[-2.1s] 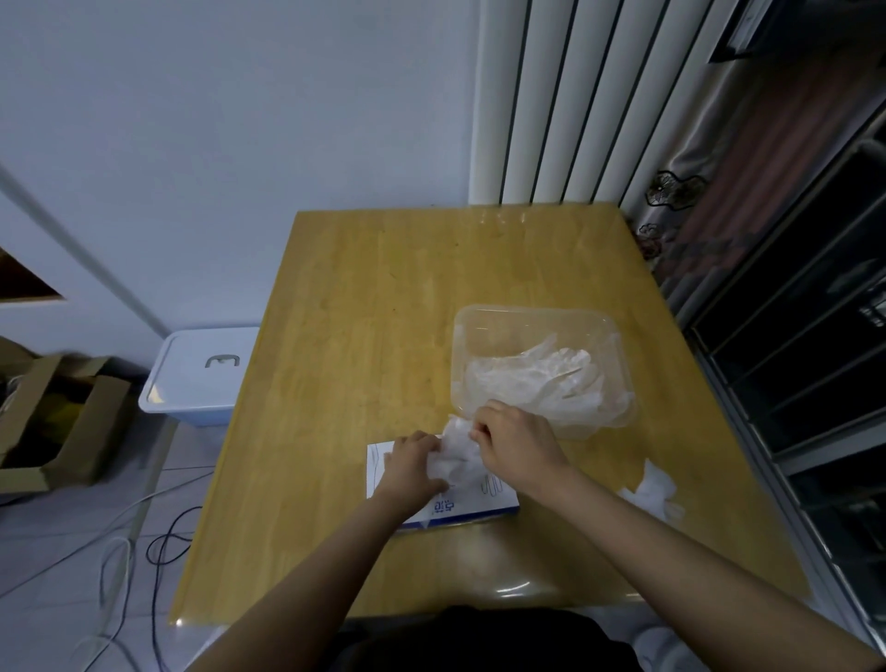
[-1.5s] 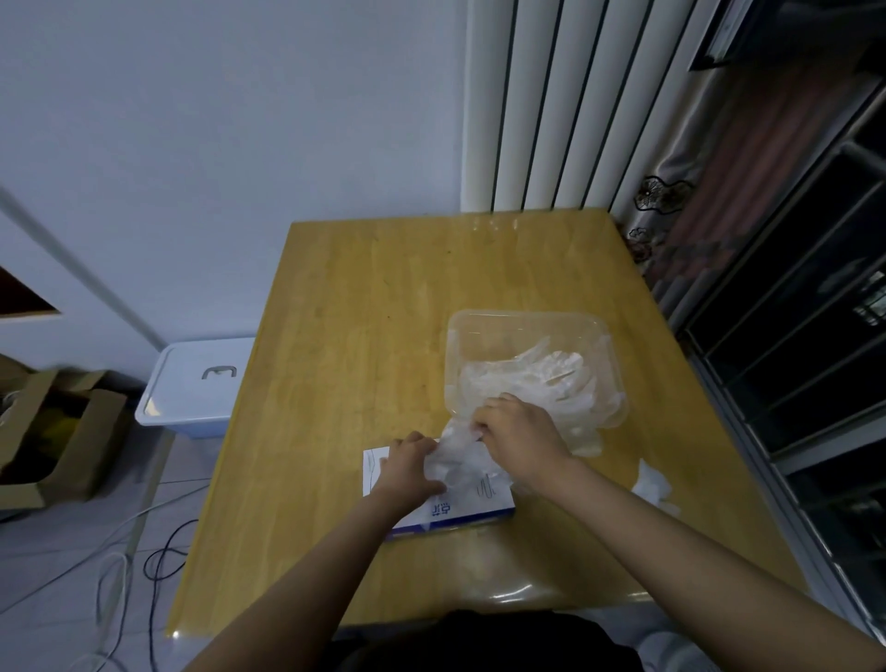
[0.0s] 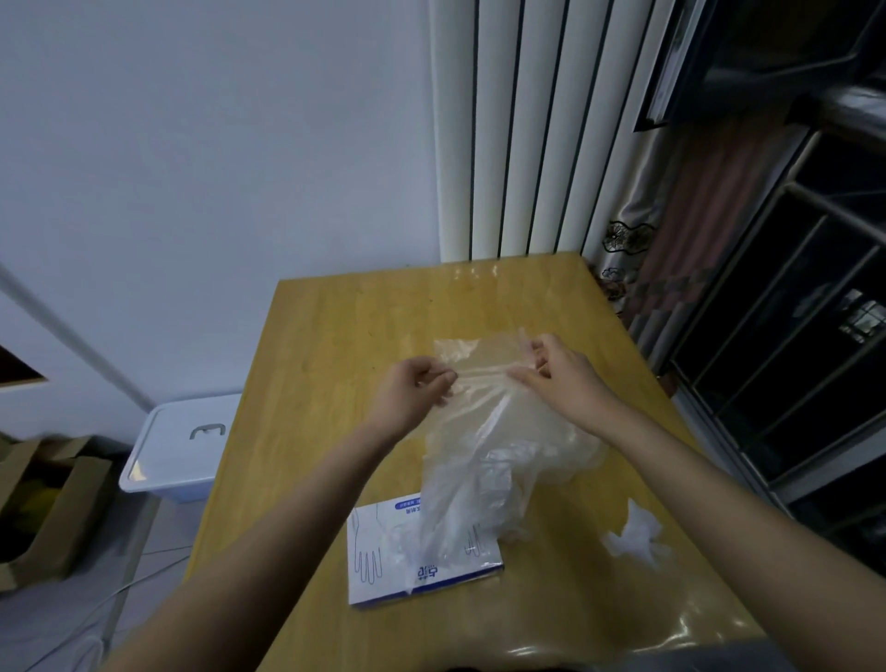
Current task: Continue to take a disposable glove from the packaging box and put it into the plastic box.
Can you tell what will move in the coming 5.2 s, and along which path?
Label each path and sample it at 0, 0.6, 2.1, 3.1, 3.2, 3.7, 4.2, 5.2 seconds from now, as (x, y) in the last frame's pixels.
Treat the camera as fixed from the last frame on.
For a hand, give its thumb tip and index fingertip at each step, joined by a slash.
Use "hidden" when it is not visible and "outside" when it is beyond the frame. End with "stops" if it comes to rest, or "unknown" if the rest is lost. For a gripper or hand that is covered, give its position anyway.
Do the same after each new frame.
clear disposable glove: (482, 423) (509, 311) (504, 427) hidden hidden hidden hidden hidden
clear disposable glove: hidden (467, 509) (467, 509) (465, 497) (462, 488) (496, 428) (503, 452) (508, 314)
left hand: (452, 374)/(453, 381) (478, 318)/(460, 261) (468, 451)/(478, 435) (403, 511)/(422, 501) (409, 530)/(422, 502) (417, 541)/(425, 504) (466, 399)/(464, 414) (461, 315)/(469, 305)
right hand: (504, 366)/(521, 353) (521, 304)/(521, 300) (517, 433)/(504, 428) (481, 446)/(466, 453) (484, 438)/(469, 449) (510, 349)/(507, 366) (489, 378)/(512, 386) (562, 287)/(553, 293)

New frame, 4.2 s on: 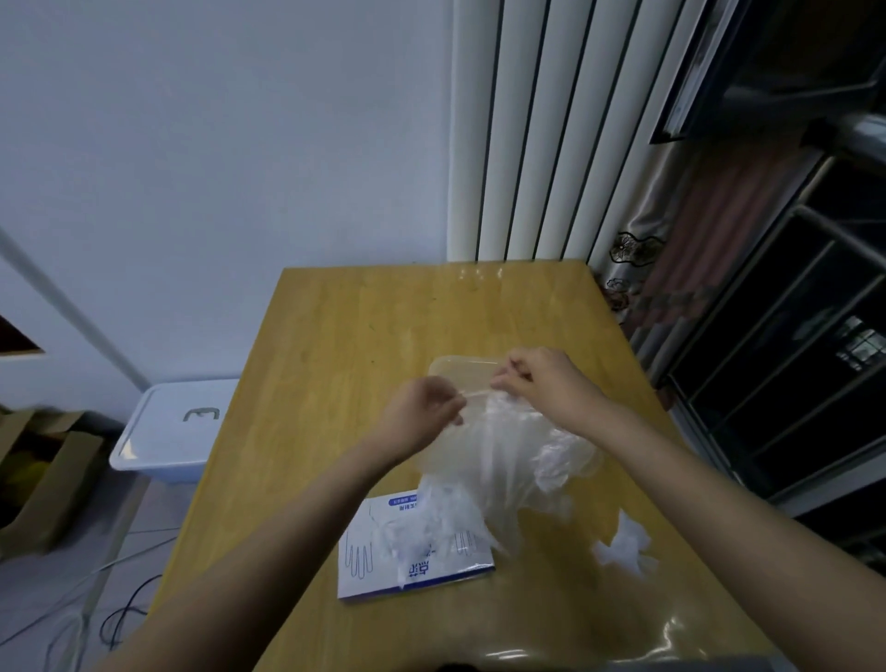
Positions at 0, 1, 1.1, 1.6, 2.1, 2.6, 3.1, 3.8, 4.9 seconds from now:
clear disposable glove: (498, 454) (513, 317) (510, 335) (505, 421) (494, 441) (504, 437) hidden hidden hidden
clear disposable glove: (440, 520) (440, 520) (440, 520) (440, 520) (440, 520) (440, 520) (436, 517) (442, 463) (468, 463)
left hand: (466, 399)/(463, 414) (466, 315)/(475, 306) (458, 347)/(469, 343) (458, 420)/(459, 420) (467, 447)/(478, 420) (487, 404)/(492, 390) (382, 458)/(396, 449) (420, 553)/(415, 498) (448, 424)/(448, 433)
right hand: (490, 380)/(513, 389) (569, 294)/(560, 299) (556, 343)/(545, 347) (532, 460)/(509, 450) (517, 445)/(499, 418) (503, 398)/(499, 404) (436, 475)/(433, 450) (477, 422)/(466, 430) (479, 399)/(485, 369)

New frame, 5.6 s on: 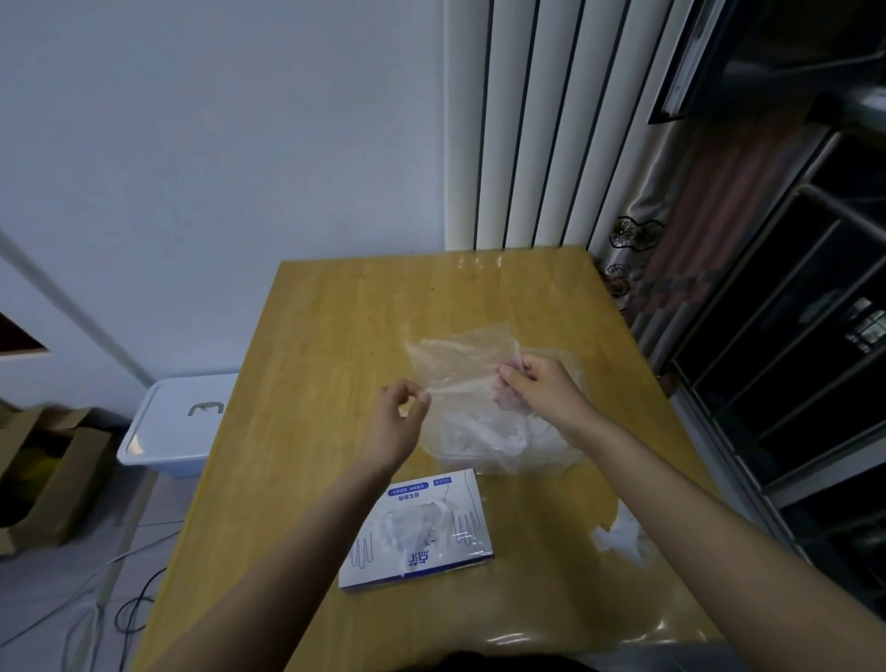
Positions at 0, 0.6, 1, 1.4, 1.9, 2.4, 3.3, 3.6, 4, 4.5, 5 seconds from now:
clear disposable glove: (468, 385) (476, 408) (511, 311) (499, 394) (499, 421) (497, 430) hidden hidden hidden hidden hidden
clear disposable glove: hidden hidden hidden hidden hidden hidden (398, 524) (411, 520) (403, 509) (403, 503) (418, 512)
left hand: (427, 395)/(428, 403) (476, 364)/(480, 364) (480, 302)/(482, 301) (463, 398)/(469, 399) (465, 427)/(487, 397) (462, 435)/(476, 412) (386, 531)/(405, 491) (396, 552)/(402, 489) (411, 527)/(403, 488) (396, 498)/(393, 509) (408, 525)/(402, 496)
right hand: (502, 367)/(495, 378) (485, 403)/(491, 374) (575, 305)/(562, 302) (550, 412)/(519, 410) (513, 418)/(490, 392) (512, 425)/(503, 402) (416, 512)/(407, 495) (419, 482)/(421, 491) (416, 488)/(418, 502) (403, 499)/(413, 519) (433, 483)/(428, 497)

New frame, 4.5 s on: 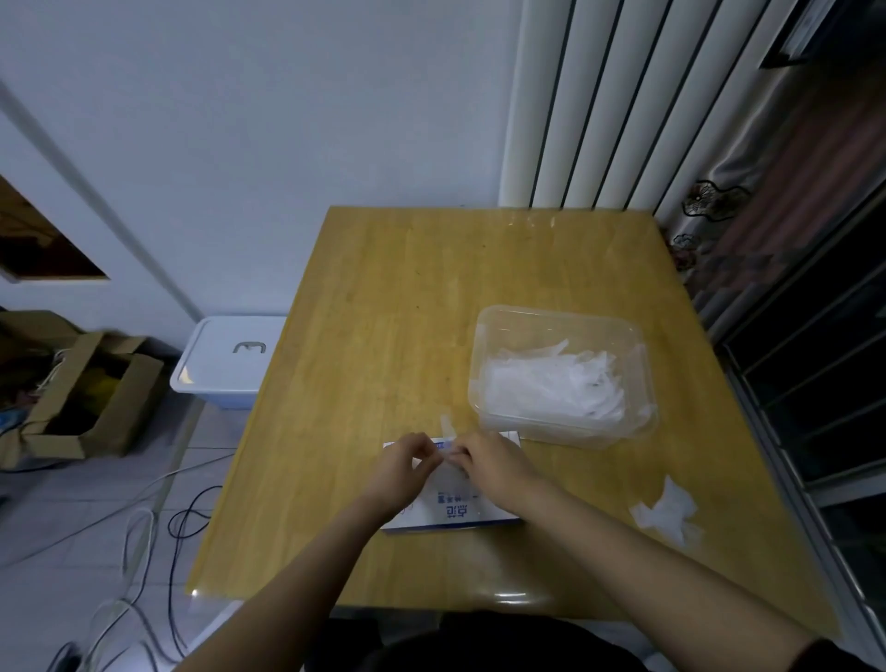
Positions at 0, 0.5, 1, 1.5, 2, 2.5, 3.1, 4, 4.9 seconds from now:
white and blue glove packaging box: (451, 485) (463, 490) (458, 501) (455, 502) (459, 492) (464, 497) (467, 489) stops
clear disposable glove: (448, 457) (464, 468) (470, 505) (469, 493) (472, 460) (481, 445) (522, 379) (512, 354) (524, 371)
left hand: (440, 452)/(438, 462) (449, 478)/(445, 451) (436, 478)/(446, 450) (464, 470)/(453, 453) (455, 469)/(450, 456) (462, 463)/(456, 456) (478, 440)/(467, 413) (489, 345)/(482, 356) (505, 354)/(512, 350)
right hand: (449, 454)/(459, 474) (480, 441)/(476, 455) (489, 502)/(474, 505) (456, 460)/(460, 472) (476, 417)/(475, 433) (479, 433)/(490, 428) (541, 362)/(539, 371) (562, 339)/(551, 348) (583, 363)/(581, 323)

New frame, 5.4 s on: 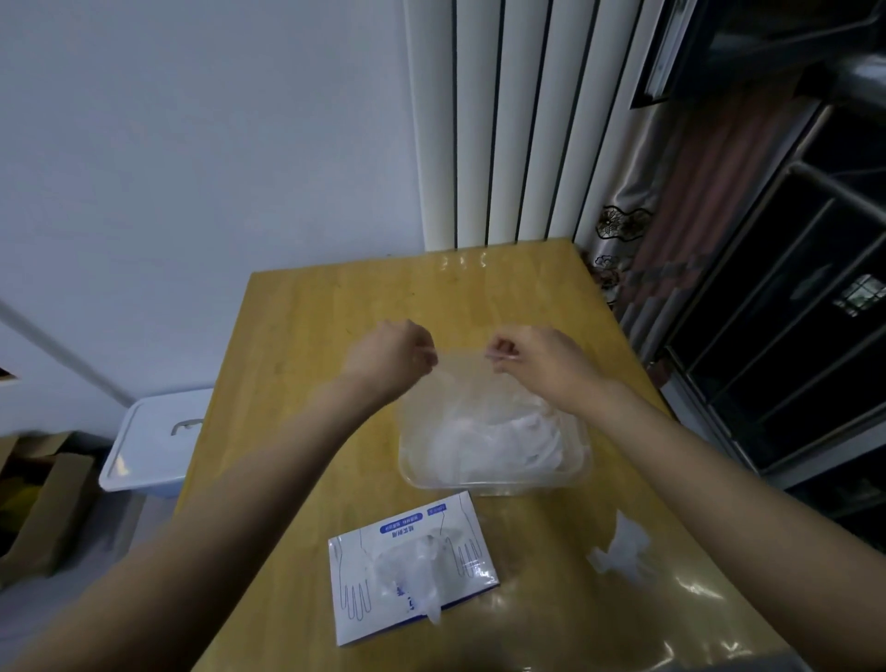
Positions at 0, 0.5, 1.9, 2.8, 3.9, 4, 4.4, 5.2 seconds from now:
clear disposable glove: (468, 395) (483, 350) (485, 440) hidden hidden hidden hidden hidden
clear disposable glove: (418, 568) (418, 568) (418, 568) (430, 564) (413, 541) (413, 539) (410, 549) (414, 558)
left hand: (428, 349)/(433, 357) (428, 397)/(438, 399) (445, 461)/(470, 418) (413, 522)/(422, 511) (398, 529)/(397, 538) (400, 535)/(394, 541) (393, 531)/(380, 542) (397, 534)/(389, 526)
right hand: (491, 360)/(486, 358) (539, 400)/(513, 405) (518, 440)/(498, 409) (443, 527)/(421, 518) (425, 518)/(426, 528) (428, 513)/(425, 522) (425, 534)/(425, 545) (396, 536)/(398, 539)

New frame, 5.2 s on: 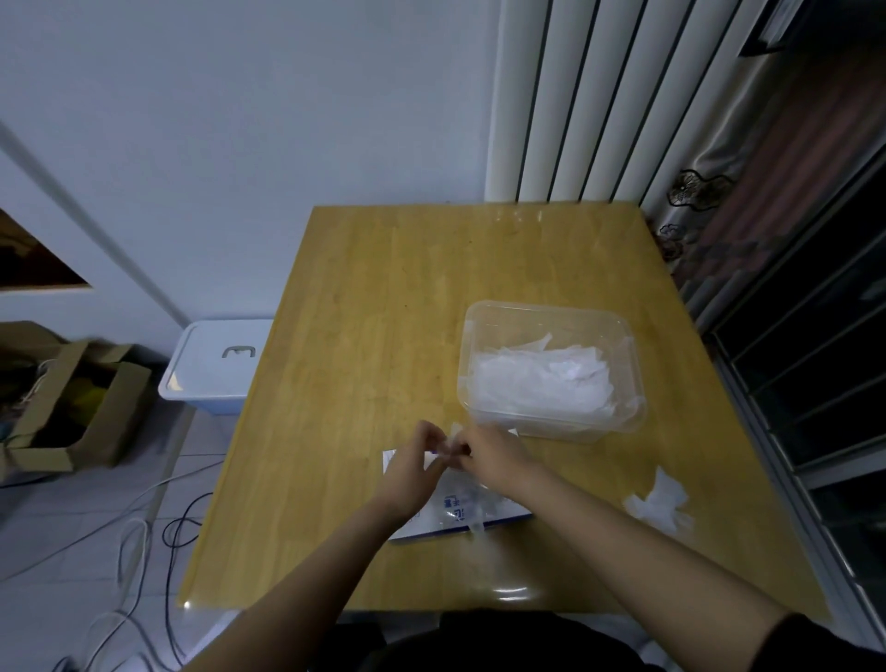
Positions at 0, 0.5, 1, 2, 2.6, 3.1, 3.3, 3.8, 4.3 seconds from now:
clear disposable glove: (461, 478) (468, 476) (477, 454) (467, 470) (512, 378) (509, 370) (524, 379) (523, 355) (536, 352)
left hand: (449, 452)/(443, 444) (452, 468)/(445, 439) (457, 467)/(451, 440) (453, 472)/(452, 448) (474, 467)/(468, 437) (447, 333)/(498, 366) (491, 370)/(491, 364) (504, 319)/(486, 325) (535, 296)/(563, 278)
right hand: (450, 453)/(449, 458) (463, 443)/(457, 445) (490, 411)/(481, 419) (473, 441)/(471, 450) (560, 327)/(557, 343) (570, 332)/(566, 348) (579, 333)/(574, 347) (593, 322)/(578, 337) (551, 327)/(564, 327)

